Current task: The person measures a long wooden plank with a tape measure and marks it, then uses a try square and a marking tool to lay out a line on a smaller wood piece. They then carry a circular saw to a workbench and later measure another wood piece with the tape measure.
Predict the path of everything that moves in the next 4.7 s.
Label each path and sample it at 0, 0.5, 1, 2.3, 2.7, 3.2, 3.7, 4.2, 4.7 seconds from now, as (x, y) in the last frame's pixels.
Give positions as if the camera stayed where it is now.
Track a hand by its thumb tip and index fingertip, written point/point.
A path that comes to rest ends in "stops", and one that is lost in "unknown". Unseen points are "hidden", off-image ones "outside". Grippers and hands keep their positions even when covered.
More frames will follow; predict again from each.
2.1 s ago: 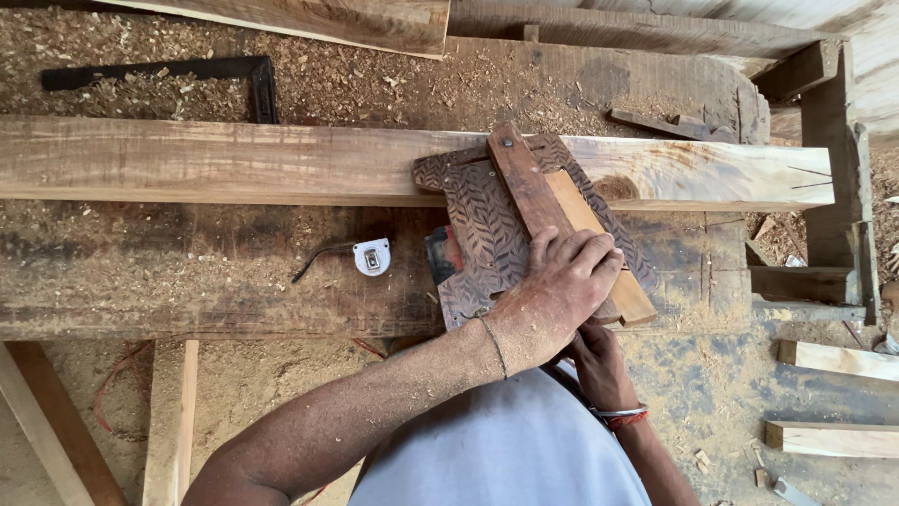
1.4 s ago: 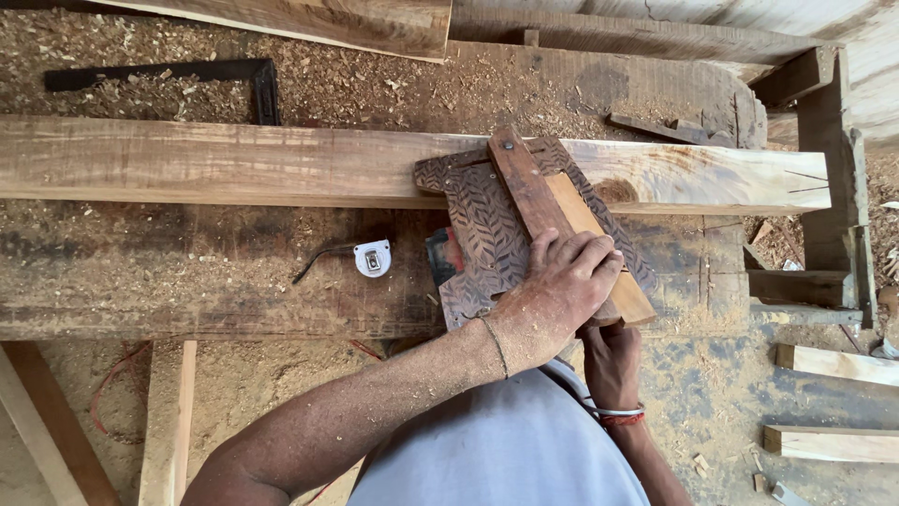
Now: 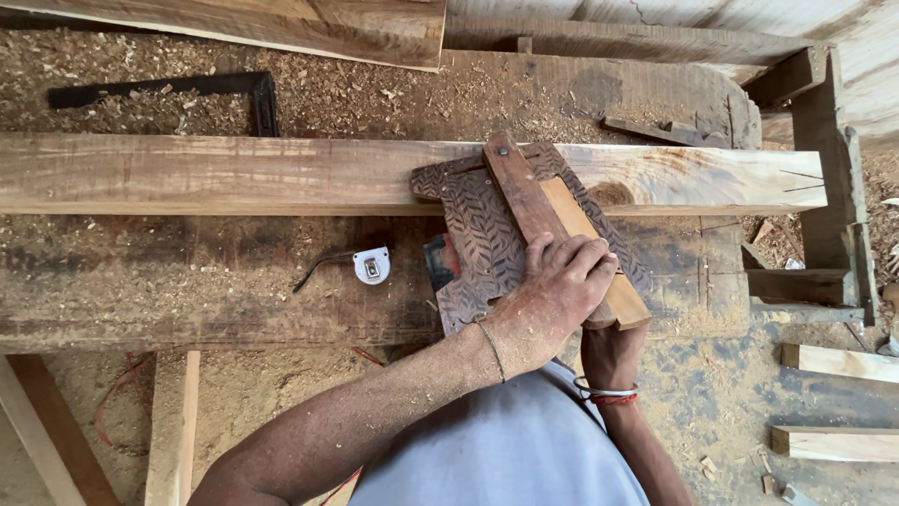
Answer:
right hand: (583, 298)/(597, 275) (576, 303)/(597, 277) (576, 308)/(585, 278) (576, 301)/(573, 275) (578, 309)/(579, 282) (577, 317)/(575, 291) (575, 327)/(576, 302) (589, 322)/(582, 311) (568, 333)/(584, 302)

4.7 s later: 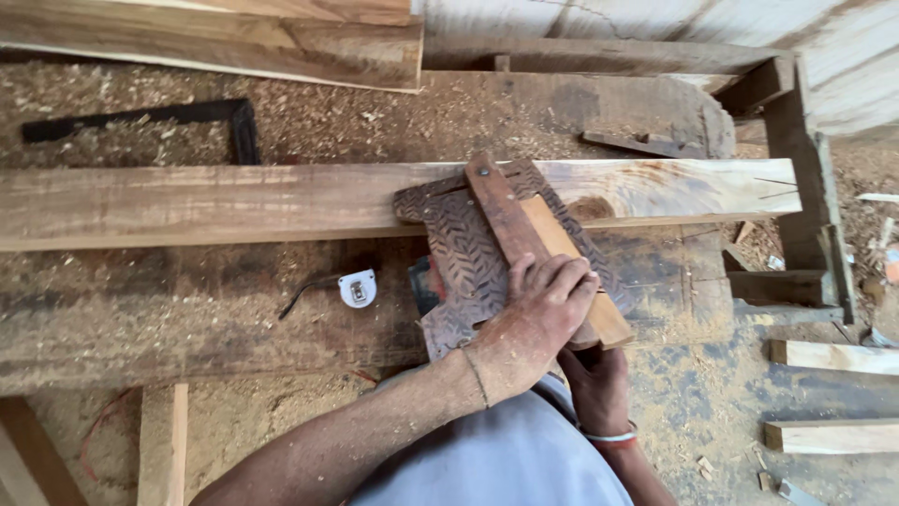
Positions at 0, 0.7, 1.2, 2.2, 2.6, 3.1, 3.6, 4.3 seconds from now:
small flat wooden strip: (570, 263) (561, 266) (553, 272) (549, 292) (548, 294) (545, 286) (545, 268) (545, 266)
left hand: (562, 320)/(591, 277) (543, 334)/(579, 283) (531, 343)/(569, 292) (521, 379)/(563, 307) (528, 383)/(568, 309) (521, 363)/(565, 300) (573, 362)/(576, 301) (568, 359)/(580, 296)
right hand: (557, 346)/(571, 315) (557, 337)/(614, 308) (544, 346)/(588, 327) (578, 371)/(580, 331) (582, 374)/(582, 334) (564, 356)/(578, 334) (559, 336)/(587, 292) (579, 327)/(593, 281)

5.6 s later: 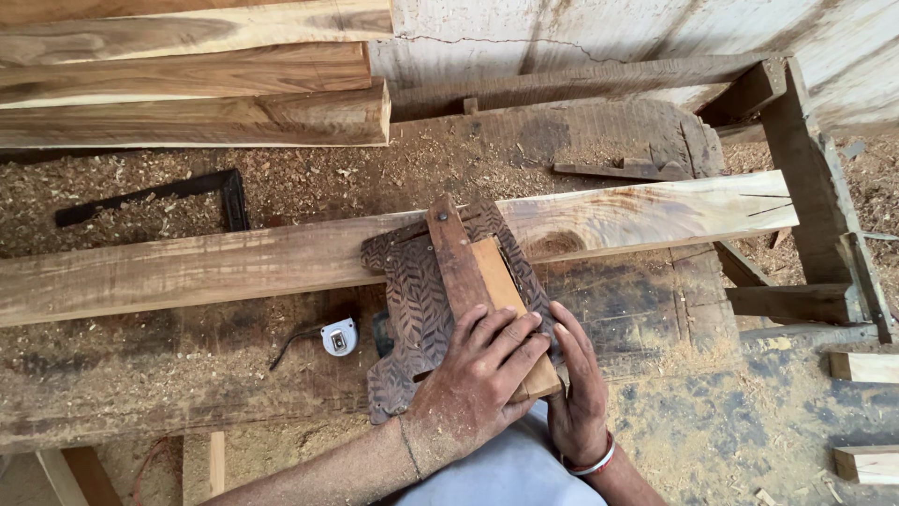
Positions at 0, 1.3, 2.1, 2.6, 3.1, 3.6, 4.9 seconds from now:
small flat wooden strip: (511, 306) (510, 308) (523, 313) (610, 338) (558, 325) (622, 291) (545, 295)
white and blue tape measure: (339, 337) (339, 337) (339, 337) (339, 337) (339, 337) hidden (421, 279)
left hand: (530, 407)/(543, 338) (533, 407)/(543, 338) (546, 409)/(535, 318) (515, 336)/(496, 270) (485, 318)/(474, 256) (374, 273)/(369, 251) (387, 252)/(438, 249)
right hand: (544, 367)/(560, 325) (542, 364)/(561, 325) (560, 383)/(573, 362) (751, 386)/(726, 383) (672, 357)/(657, 340) (646, 335)/(622, 320) (601, 318)/(598, 306)

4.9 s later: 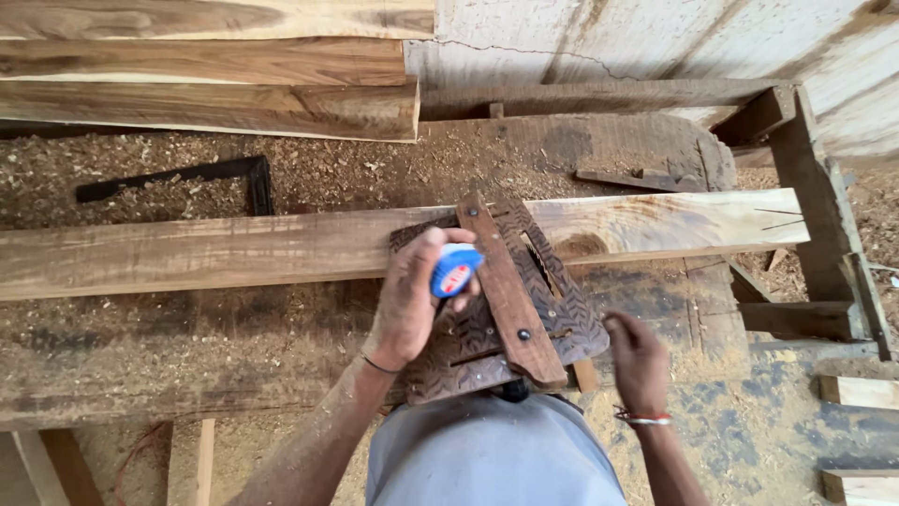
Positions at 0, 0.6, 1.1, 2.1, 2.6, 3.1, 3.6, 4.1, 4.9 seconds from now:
white and blue tape measure: (454, 270) (512, 339) (328, 304) (291, 155) (269, 209) (357, 116) outside outside hidden
black metal try square: (209, 171) (209, 171) (209, 171) (209, 171) (193, 167) (381, 14) outside outside outside
left hand: (428, 239)/(471, 241) (534, 353)/(532, 304) (310, 280)/(321, 259) (317, 163)/(295, 148) (276, 177)/(246, 185) (365, 78)/(361, 69) outside outside unknown
right hand: (613, 323)/(610, 311) (563, 340)/(562, 305) (585, 360)/(570, 365) (690, 281)/(673, 277) (695, 325)/(681, 318) (716, 218)/(732, 183) (771, 2)/outside outside outside

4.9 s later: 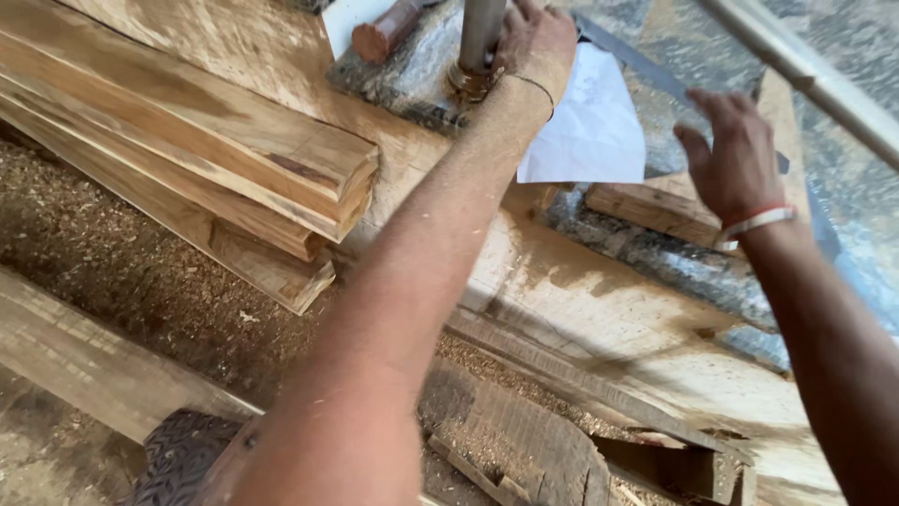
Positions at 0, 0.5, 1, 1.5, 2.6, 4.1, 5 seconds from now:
circular saw with patterned wooden base: (190, 457) (190, 457) (190, 457) outside outside outside outside
right hand: (677, 125)/(691, 95) (656, 461)/(650, 438) outside outside outside outside outside

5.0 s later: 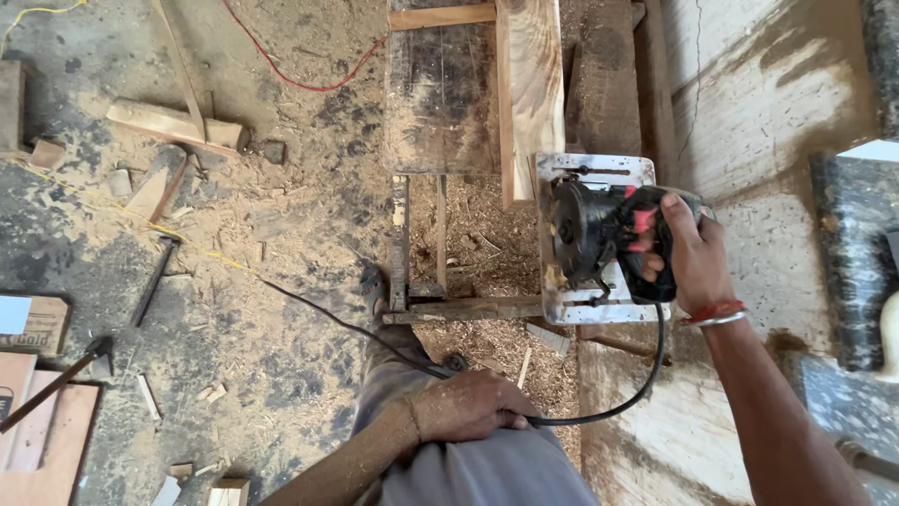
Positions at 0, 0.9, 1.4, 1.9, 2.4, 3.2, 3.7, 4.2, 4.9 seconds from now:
circular saw with patterned wooden base: (607, 236) (602, 225) (601, 219) (601, 211) (601, 202) (599, 184) (601, 176) (599, 168) (597, 158)
left hand: (517, 422)/(532, 419) (511, 404)/(522, 404) (512, 406)/(523, 408) (512, 407)/(524, 406) (510, 403)/(522, 402) (507, 394)/(523, 393) (509, 391)/(521, 389) (512, 384)/(519, 385) (513, 377)/(524, 374)
right hand: (672, 196)/(653, 222) (663, 179)/(652, 210) (662, 170)/(649, 197) (662, 163)/(646, 188) (660, 149)/(646, 178) (658, 125)/(645, 162) (657, 117)/(645, 153) (657, 105)/(643, 139) (656, 94)/(643, 134)

